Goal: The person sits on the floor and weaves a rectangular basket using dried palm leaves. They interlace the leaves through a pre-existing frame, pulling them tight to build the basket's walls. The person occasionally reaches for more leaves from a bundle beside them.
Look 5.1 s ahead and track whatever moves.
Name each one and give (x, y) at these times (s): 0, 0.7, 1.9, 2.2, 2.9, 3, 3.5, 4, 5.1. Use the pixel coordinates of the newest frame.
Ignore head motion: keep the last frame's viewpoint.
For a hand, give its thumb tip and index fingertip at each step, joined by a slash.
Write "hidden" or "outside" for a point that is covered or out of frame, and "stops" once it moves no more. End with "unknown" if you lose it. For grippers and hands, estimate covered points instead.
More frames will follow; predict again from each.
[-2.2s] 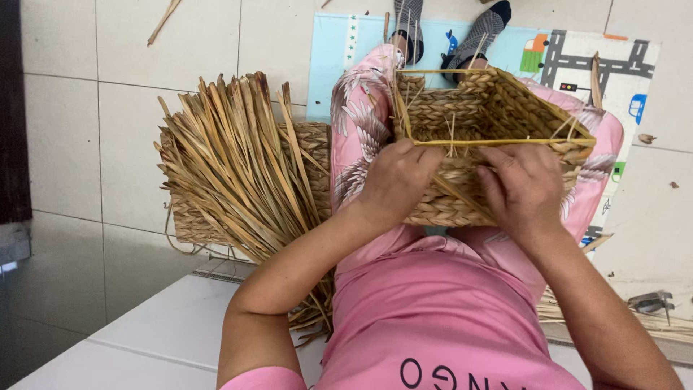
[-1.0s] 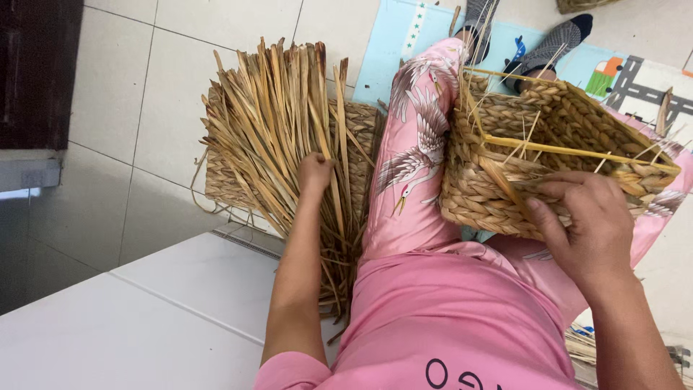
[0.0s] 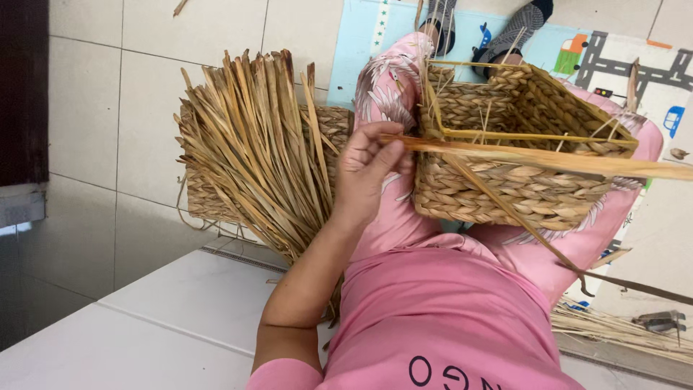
long pale dried palm leaf: (541, 159) (579, 226) (553, 223) (554, 199) hidden hidden hidden (555, 168) (611, 166)
thin brown dried palm leaf: (514, 214) (453, 178) hidden hidden hidden hidden hidden (572, 252) (501, 250)
left hand: (396, 142)/(397, 129) (462, 188)/(455, 191) (418, 140)/(420, 133) (413, 143)/(415, 138) (438, 168)/(446, 152) (437, 173)/(449, 156) (453, 164)/(466, 150) (463, 154)/(466, 141) (456, 155)/(453, 154)
right hand: (574, 189)/(587, 172) (473, 204)/(473, 185) (449, 177)/(448, 163) (437, 157)/(441, 151) (454, 186)/(465, 139) (460, 194)/(464, 153) (489, 179)/(488, 170) (480, 191)/(491, 179) (487, 160)/(493, 151)

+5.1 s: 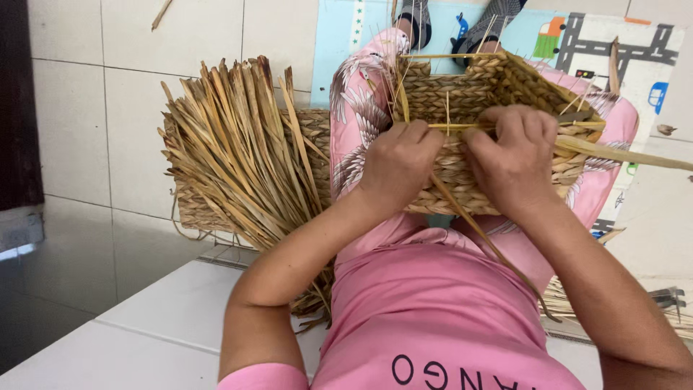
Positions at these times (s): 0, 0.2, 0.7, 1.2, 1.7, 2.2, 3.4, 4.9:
long pale dried palm leaf: (590, 148) (572, 207) (526, 166) (523, 138) (540, 141) (585, 210) (532, 129) (548, 257)
thin brown dried palm leaf: (487, 241) (485, 238) (440, 178) hidden hidden hidden hidden hidden
left hand: (433, 149)/(430, 148) (432, 142)/(426, 139) (437, 146)/(440, 143) (438, 146)/(433, 142) (435, 149)/(435, 143) (435, 148)/(441, 142) (453, 149)/(448, 138) (435, 171)/(436, 157)
right hand: (466, 151)/(470, 141) (465, 169)/(472, 161) (454, 189)/(461, 183) (465, 152)/(458, 130) (462, 147)/(461, 129) (484, 152)/(486, 146) (484, 164)/(487, 154) (454, 168)/(453, 152)

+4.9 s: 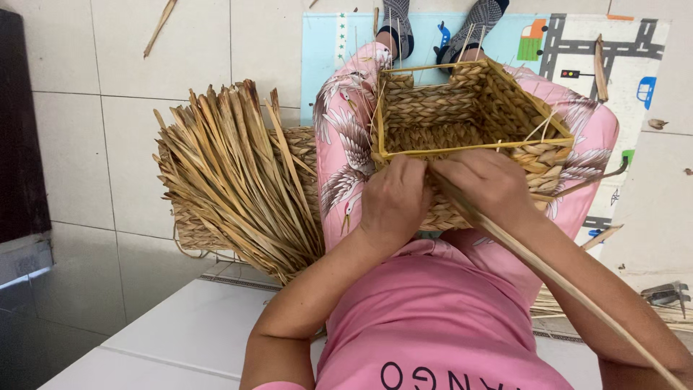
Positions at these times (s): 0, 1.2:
long pale dried palm leaf: (536, 263) (496, 246)
right hand: (440, 179)/(438, 163) (427, 151)/(410, 146)

